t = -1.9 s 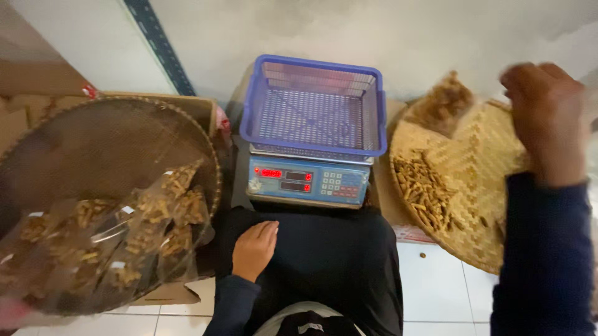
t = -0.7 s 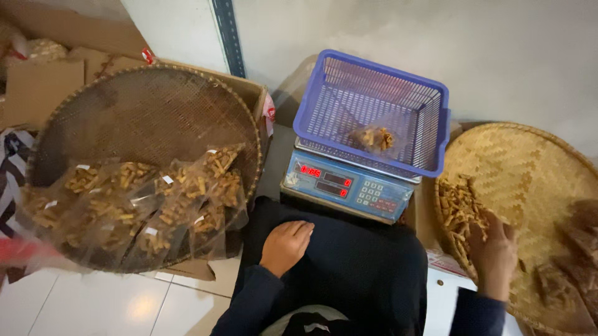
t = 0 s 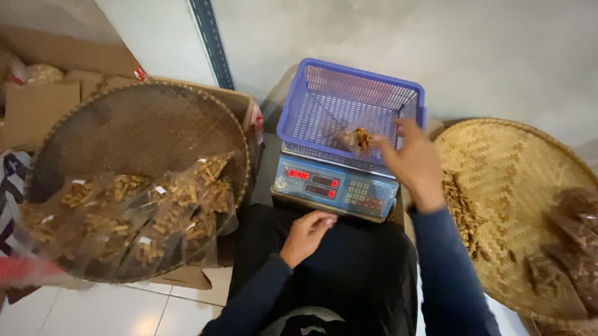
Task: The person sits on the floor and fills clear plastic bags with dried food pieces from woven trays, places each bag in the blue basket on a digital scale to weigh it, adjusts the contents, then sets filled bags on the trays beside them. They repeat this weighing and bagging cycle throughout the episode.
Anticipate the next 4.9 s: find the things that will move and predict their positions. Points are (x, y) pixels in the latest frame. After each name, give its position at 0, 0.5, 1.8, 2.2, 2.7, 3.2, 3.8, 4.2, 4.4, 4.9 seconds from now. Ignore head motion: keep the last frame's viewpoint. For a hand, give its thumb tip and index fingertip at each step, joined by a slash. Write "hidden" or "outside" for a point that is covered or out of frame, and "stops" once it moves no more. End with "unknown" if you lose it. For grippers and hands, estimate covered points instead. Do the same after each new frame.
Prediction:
clear plastic bag of dried food sticks: (357, 139) (397, 154) (430, 187) (419, 177) (356, 137) (358, 141) (358, 141) (358, 141) (363, 137) (243, 90)
left hand: (329, 220)/(335, 216) (364, 145)/(397, 152) (419, 171)/(424, 170) (397, 153)/(409, 157) (328, 122)/(341, 138) (260, 226)/(251, 209) (285, 211)/(283, 201) (326, 175)/(337, 156) (347, 139)/(349, 137) (208, 67)/(207, 62)
right hand: (386, 148)/(403, 136) (450, 159)/(450, 156) (484, 228)/(484, 222) (466, 227)/(481, 205) (375, 143)/(373, 139) (434, 189)/(441, 170) (440, 228)/(448, 223) (402, 228)/(404, 223) (390, 226)/(392, 222) (389, 226)/(391, 222)

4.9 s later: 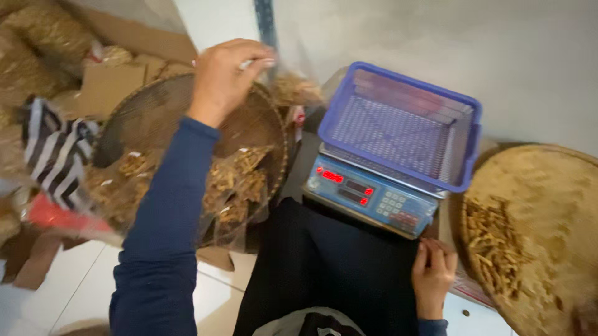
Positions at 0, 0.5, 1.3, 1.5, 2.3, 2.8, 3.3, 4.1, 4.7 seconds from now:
clear plastic bag of dried food sticks: (295, 88) (203, 162) stops
clear plastic bag of dried food sticks: outside outside outside outside outside (570, 146) (398, 131) (397, 145) (395, 146)
left hand: (268, 62)/(267, 58) (202, 170)/(195, 170) (320, 226)/(322, 218) (318, 222)/(319, 215) (324, 206)/(325, 200) (324, 210)/(324, 203) (304, 216)/(304, 208) (309, 215)/(310, 209) (360, 190)/(385, 201)
right hand: (422, 244)/(425, 241) (423, 245)/(426, 242) outside outside outside outside (415, 144)/(414, 135) (441, 181)/(459, 168) (429, 136)/(433, 141)

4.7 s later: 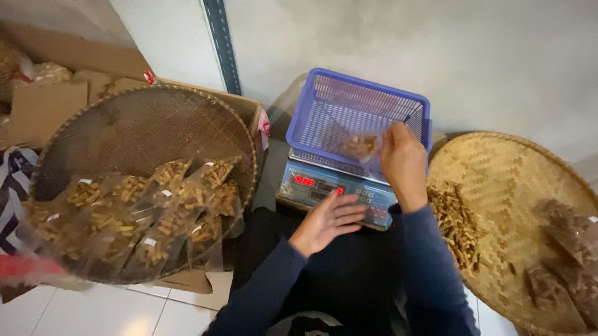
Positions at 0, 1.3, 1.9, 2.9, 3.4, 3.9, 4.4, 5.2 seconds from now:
clear plastic bag of dried food sticks: (360, 147) (379, 184) (363, 156) (363, 146) (363, 151) (363, 151) (369, 151) (163, 130)
left hand: (332, 192)/(356, 199) (365, 165)/(382, 164) (341, 136)/(361, 138) (309, 169)/(332, 169) (276, 230)/(275, 223) (299, 189)/(298, 180) (376, 148)/(360, 133) (135, 110)/(139, 111)
right hand: (389, 135)/(392, 139) (407, 209)/(415, 191) (468, 222)/(469, 225) (385, 148)/(387, 147) (415, 212)/(436, 205) (395, 222)/(413, 213) (399, 221)/(413, 214) (397, 219)/(404, 215)

